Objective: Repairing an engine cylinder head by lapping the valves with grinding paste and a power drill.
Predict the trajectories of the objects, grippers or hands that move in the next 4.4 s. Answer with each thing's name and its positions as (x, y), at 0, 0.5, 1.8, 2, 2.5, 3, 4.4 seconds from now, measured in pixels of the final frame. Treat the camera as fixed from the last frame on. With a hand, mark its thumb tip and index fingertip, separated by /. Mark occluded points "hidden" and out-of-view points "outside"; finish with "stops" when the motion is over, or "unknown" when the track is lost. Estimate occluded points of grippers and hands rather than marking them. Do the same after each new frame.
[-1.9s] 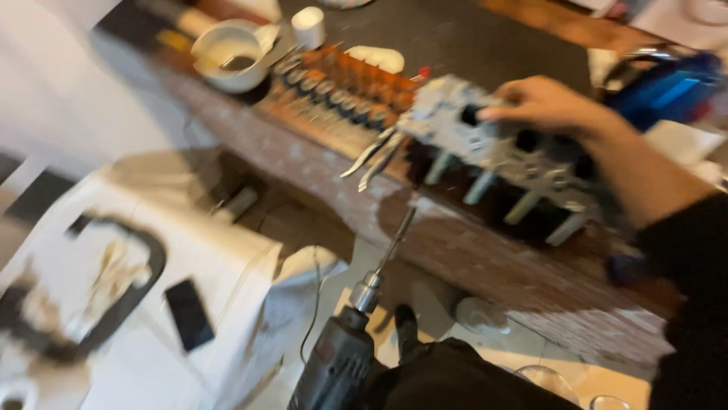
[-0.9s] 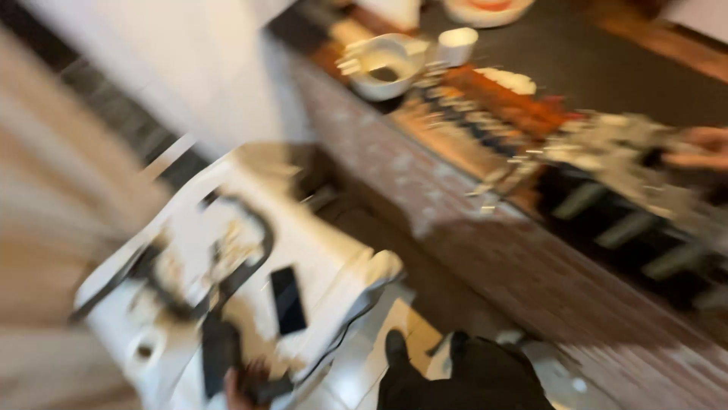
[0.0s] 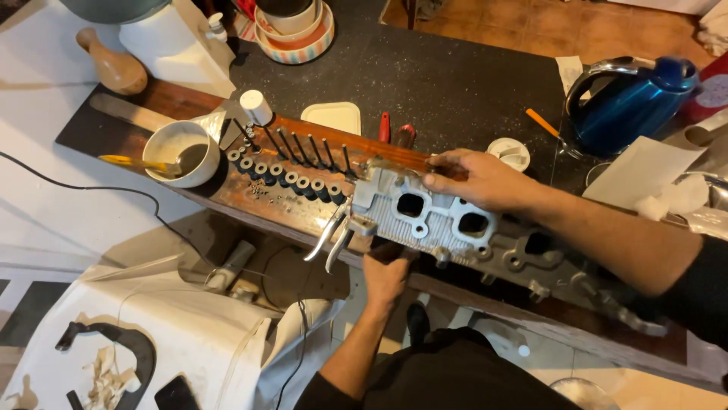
metal engine cylinder head: (495, 239) (497, 260) (514, 237) stops
engine valve: hidden hidden (423, 67) (362, 59) (107, 143) (82, 120) (160, 134)
yellow-handled paintbrush: (139, 163) (139, 163) (139, 163) (139, 163) (139, 163) (139, 163) (110, 160)
left hand: (413, 253)/(408, 255) (403, 290)/(399, 293) (309, 303)/(307, 291) (242, 249)/(245, 234) (19, 140)/(48, 132) (50, 116)/(54, 106) (86, 152)/(92, 153)
right hand: (428, 189)/(431, 173) (448, 181)/(428, 170) (442, 98)/(435, 91) (369, 98)/(361, 89) (179, 172)/(167, 163) (121, 147)/(96, 107) (167, 139)/(158, 136)

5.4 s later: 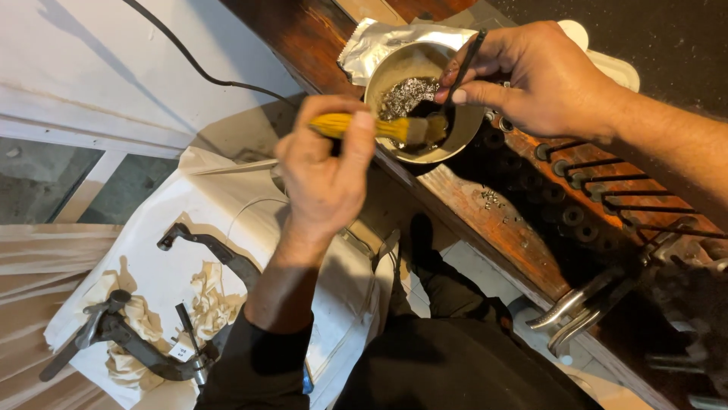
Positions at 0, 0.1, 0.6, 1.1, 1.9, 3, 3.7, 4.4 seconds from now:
engine valve: (457, 82) (458, 82) (454, 79) (452, 80) (448, 80) (451, 82) (466, 79) (476, 70)
yellow-handled paintbrush: (375, 128) (380, 121) (375, 118) (381, 122) (374, 123) (373, 111) (356, 123) (353, 117)
left hand: (357, 114)/(357, 106) (367, 114)/(366, 109) (365, 110)/(364, 104) (373, 115)/(372, 110) (365, 118)/(364, 112) (375, 101)/(370, 97) (336, 109)/(333, 99) (332, 106)/(328, 95)
right hand: (464, 99)/(454, 82) (462, 101)/(454, 83) (456, 103)/(447, 81) (450, 104)/(455, 87) (446, 105)/(447, 86) (457, 102)/(442, 84) (472, 96)/(461, 88) (477, 94)/(467, 87)

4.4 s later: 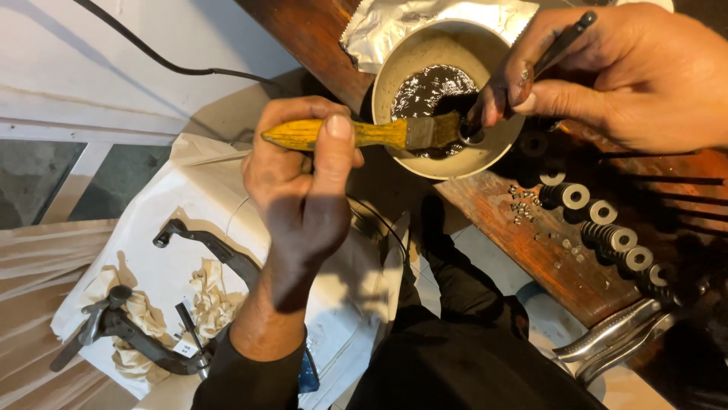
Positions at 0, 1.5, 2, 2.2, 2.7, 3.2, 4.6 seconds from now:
engine valve: (532, 71) (545, 76) (551, 78) (548, 80) (544, 82) (542, 80) (530, 77)
yellow-handled paintbrush: (364, 133) (360, 140) (364, 139) (365, 140) (368, 138) (400, 134) (374, 137)
left hand: (337, 126)/(331, 112) (324, 135)/(314, 122) (330, 134)/(320, 121) (330, 134)/(322, 122) (335, 132)/(325, 119) (398, 130)/(390, 115) (355, 130)/(346, 119)
right hand: (530, 103)/(518, 93) (546, 106)/(521, 86) (551, 110)/(523, 90) (549, 114)/(518, 92) (543, 120)/(513, 95) (539, 112)/(509, 88) (525, 107)/(501, 78)

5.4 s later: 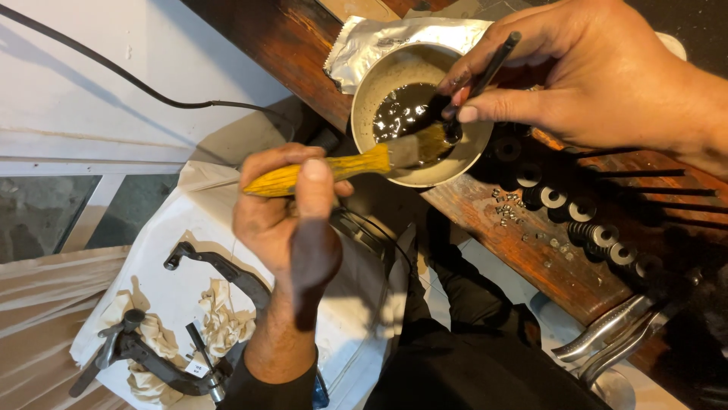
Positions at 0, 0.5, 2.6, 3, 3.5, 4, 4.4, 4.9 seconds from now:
engine valve: (480, 84) (485, 87) outside outside outside outside outside outside
left hand: (318, 169)/(303, 155) (317, 159)/(306, 146) outside outside outside outside outside outside
right hand: (474, 116)/(456, 89) (479, 121)/(463, 94) outside outside outside outside outside outside

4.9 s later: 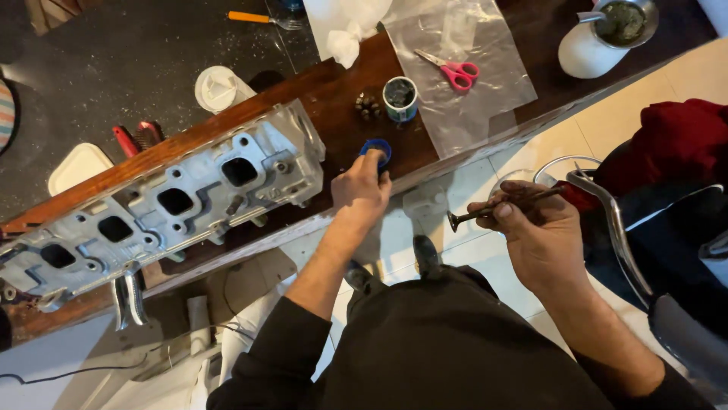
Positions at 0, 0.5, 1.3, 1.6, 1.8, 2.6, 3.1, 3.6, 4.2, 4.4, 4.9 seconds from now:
engine valve: (504, 206) (476, 204) (290, 230) (259, 238) (253, 244) (249, 257) (242, 257) (243, 258) (236, 258) (234, 259) (233, 266)
left hand: (386, 175)/(381, 158) (391, 192)/(378, 169) (279, 357)/(223, 298) (269, 354)/(202, 312) (271, 338)/(217, 309) (274, 344)/(196, 312) (282, 330)/(212, 321) (267, 330)/(225, 325) (263, 318)/(234, 322) (252, 316)/(229, 318) (249, 324)/(234, 319)
right hand: (501, 205)/(506, 186) (476, 201)/(482, 182) (283, 243)/(282, 210) (252, 253)/(253, 219) (246, 255)/(245, 226) (242, 277)/(235, 237) (230, 271)/(234, 236) (228, 270)/(235, 240) (221, 273)/(228, 247) (220, 277)/(224, 247) (217, 284)/(217, 250)

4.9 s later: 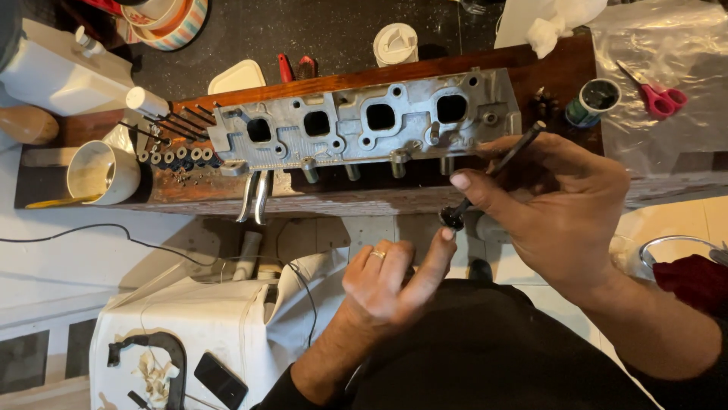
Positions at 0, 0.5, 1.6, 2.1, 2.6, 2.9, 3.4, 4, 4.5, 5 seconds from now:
engine valve: (493, 173) (478, 177) (437, 211) (370, 223) (303, 234) (263, 241) (150, 248) (21, 189) (86, 178) (83, 180)
crumpled stained paper towel: (157, 374) (157, 374) (157, 374) (161, 375) (156, 369) (116, 382) (133, 378) (183, 356) (180, 357) (166, 357)
left hand: (434, 243)/(446, 227) (432, 242)/(442, 228) (255, 370)/(233, 371) (173, 394)/(161, 388) (167, 386)/(156, 385) (114, 400)/(117, 406) (136, 395)/(135, 388) (200, 373)/(189, 363) (207, 362)/(197, 356) (203, 351)/(194, 346)
right hand: (465, 185)/(485, 153) (451, 190)/(469, 157) (436, 184)/(430, 164) unknown

